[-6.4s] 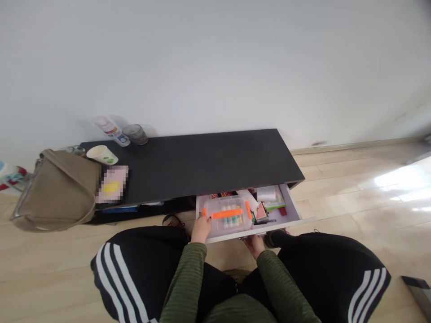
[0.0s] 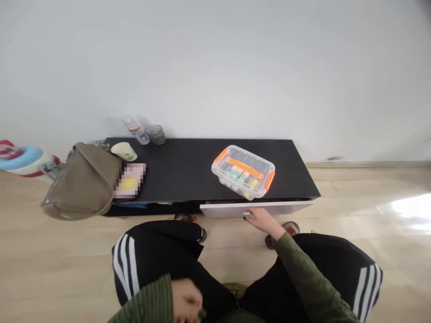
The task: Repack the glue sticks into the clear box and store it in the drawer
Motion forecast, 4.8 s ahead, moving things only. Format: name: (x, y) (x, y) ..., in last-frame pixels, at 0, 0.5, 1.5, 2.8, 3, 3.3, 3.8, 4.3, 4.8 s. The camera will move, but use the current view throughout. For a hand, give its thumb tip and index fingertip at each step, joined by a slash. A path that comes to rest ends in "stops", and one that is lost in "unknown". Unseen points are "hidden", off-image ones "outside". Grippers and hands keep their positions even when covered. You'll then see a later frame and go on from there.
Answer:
clear plastic box with orange latches: (242, 176) (242, 173) (241, 170) (226, 158) (226, 158) (225, 156) (227, 164) (229, 162) (213, 158)
clear lid with orange handle: (244, 168) (244, 166) (241, 165) (280, 163) stops
green glue stick: hidden hidden hidden (226, 161) (226, 161) (226, 161) (225, 167) (222, 171) (222, 146)
green glue stick: hidden hidden hidden (232, 160) (232, 160) (232, 160) (228, 163) (224, 166) (229, 142)
left hand: (214, 282)/(209, 290) (222, 156)/(220, 157) (214, 157)/(214, 167) (199, 162)/(197, 154) (212, 169)/(214, 163) (225, 172)/(226, 179) (233, 181)/(232, 181) (235, 182)/(235, 180) (221, 172)/(223, 169)
right hand: (247, 216)/(244, 216) (267, 171)/(270, 178) (261, 158)/(262, 151) (287, 183)/(275, 177) (272, 166)/(264, 159) (234, 162)/(235, 161) (229, 173)/(229, 165) (233, 178)/(230, 172) (231, 160)/(226, 151)

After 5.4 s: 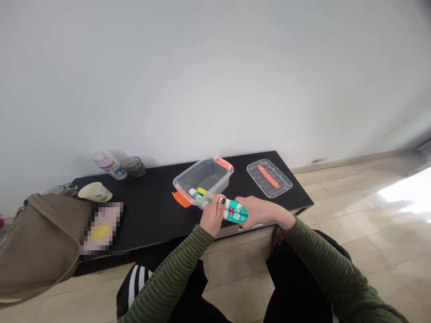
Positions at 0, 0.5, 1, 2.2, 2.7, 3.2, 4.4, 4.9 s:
green glue stick: (233, 216) (256, 210) (249, 184) (250, 188) stops
green glue stick: (234, 207) (256, 201) (252, 182) stops
green glue stick: (195, 195) (195, 195) (195, 195) (195, 195) (193, 195) (194, 194) (265, 185) (260, 181)
yellow glue stick: (203, 192) (203, 192) (203, 192) (203, 192) (201, 193) (194, 188) hidden hidden
white glue stick cap: (224, 204) (235, 195) hidden hidden (239, 180) stops
white glue stick cap: (224, 214) (235, 204) hidden (243, 186) (239, 187) stops
yellow glue stick cap: (200, 190) (200, 190) (200, 190) (200, 190) (196, 188) (193, 187) (235, 195) (237, 190)
left hand: (223, 199)/(226, 203) (232, 192)/(233, 197) (243, 196)/(243, 192) (246, 198)/(242, 185) (227, 203)/(227, 194) (219, 208)/(221, 202) (235, 196)/(230, 198) (237, 192)/(232, 191)
right hand: (244, 230)/(239, 213) (269, 217)/(263, 208) (251, 194)/(253, 184) (254, 180)/(252, 174) (184, 183)/(188, 177) (194, 194)/(193, 189) (263, 194)/(264, 187) (259, 188)/(261, 182)

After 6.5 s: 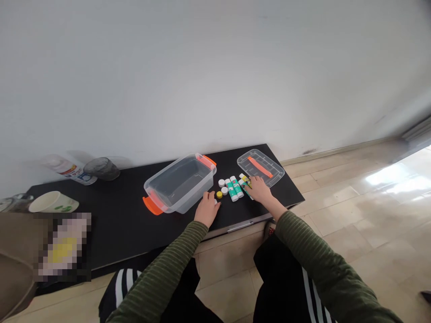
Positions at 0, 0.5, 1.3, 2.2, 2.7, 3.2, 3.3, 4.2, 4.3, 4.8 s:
green glue stick: (245, 180) (245, 188) hidden (242, 189) (241, 189) (215, 192) (210, 196) (212, 202) (215, 206) (235, 191)
white glue stick cap: hidden (219, 194) (217, 195) (219, 195) (219, 197) (211, 189) (210, 188) (214, 196) (215, 200) (235, 182)
left hand: (218, 203)/(215, 193) (220, 200)/(217, 186) (201, 184)/(209, 213) (220, 199)/(219, 193) (220, 200)/(218, 198) (214, 188)/(215, 186) (212, 188)/(215, 184) (220, 196)/(219, 193) (222, 200)/(221, 196) (218, 192)/(220, 187)
right hand: (246, 186)/(249, 180) (248, 185)/(248, 179) (243, 182)/(244, 212) (251, 191)/(252, 191) (250, 194)/(254, 193) (237, 196)/(238, 192) (235, 200)/(235, 195) (237, 203)/(235, 197) (237, 207)/(235, 203) (244, 198)/(246, 195)

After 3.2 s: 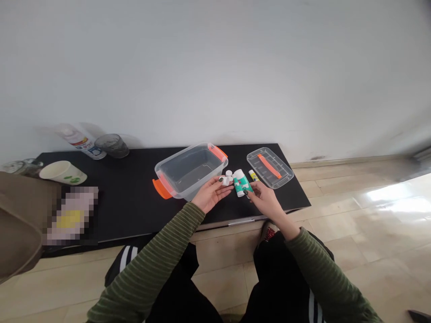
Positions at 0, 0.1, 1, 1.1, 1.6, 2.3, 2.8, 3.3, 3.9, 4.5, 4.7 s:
green glue stick: (244, 182) (240, 186) (239, 193) (240, 198) (251, 186) (253, 177) stops
yellow glue stick: (255, 177) (255, 177) (255, 177) (255, 177) (255, 177) (254, 176) (256, 176) (245, 183) (244, 184) (246, 185) (252, 173)
white glue stick cap: (224, 180) (223, 179) (227, 188) (228, 192) (248, 177) (252, 174) stops
yellow glue stick cap: (224, 182) (224, 182) (224, 182) (224, 182) (223, 183) (224, 185) (226, 187) (224, 174) (227, 177) (236, 180) (245, 168)
left hand: (224, 180)/(225, 179) (223, 179)/(225, 177) (229, 189)/(228, 186) (230, 193)/(229, 190) (226, 185)/(228, 180) (225, 188)/(226, 184) (226, 188)/(228, 185) (222, 172)/(226, 173) (225, 177)/(229, 173) (236, 177)/(238, 176) (234, 179)/(233, 171)
right hand: (246, 192)/(247, 188) (244, 195)/(244, 190) (245, 198)/(244, 192) (245, 203)/(242, 198) (251, 194)/(253, 192) (256, 180)/(256, 182) (257, 180)/(259, 180) (244, 187)/(242, 183) (244, 189)/(241, 182) (245, 191)/(242, 186) (255, 180)/(253, 179)

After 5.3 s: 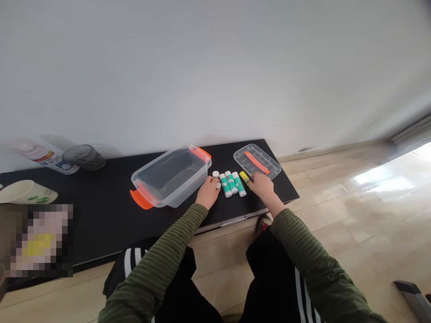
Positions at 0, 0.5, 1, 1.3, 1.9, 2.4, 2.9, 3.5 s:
white glue stick cap: (215, 174) (215, 174) (215, 174) (215, 174) (215, 174) (215, 174) (220, 182) (219, 186)
white glue stick cap: (218, 185) (219, 187) (218, 181) (219, 181) (221, 184) (228, 175) (233, 176) (231, 176)
left hand: (219, 188)/(220, 183) (220, 191)/(222, 186) (216, 179)/(217, 181) (217, 178)/(217, 179) (221, 181)/(221, 181) (223, 179)/(222, 171) (222, 185)/(223, 181) (217, 185)/(217, 184)
right hand: (250, 181)/(252, 179) (232, 184)/(236, 182) (233, 184)/(236, 181) (235, 194)/(234, 186) (235, 195)/(231, 186) (237, 188)/(239, 186) (238, 186)/(243, 183) (226, 190)/(231, 188)

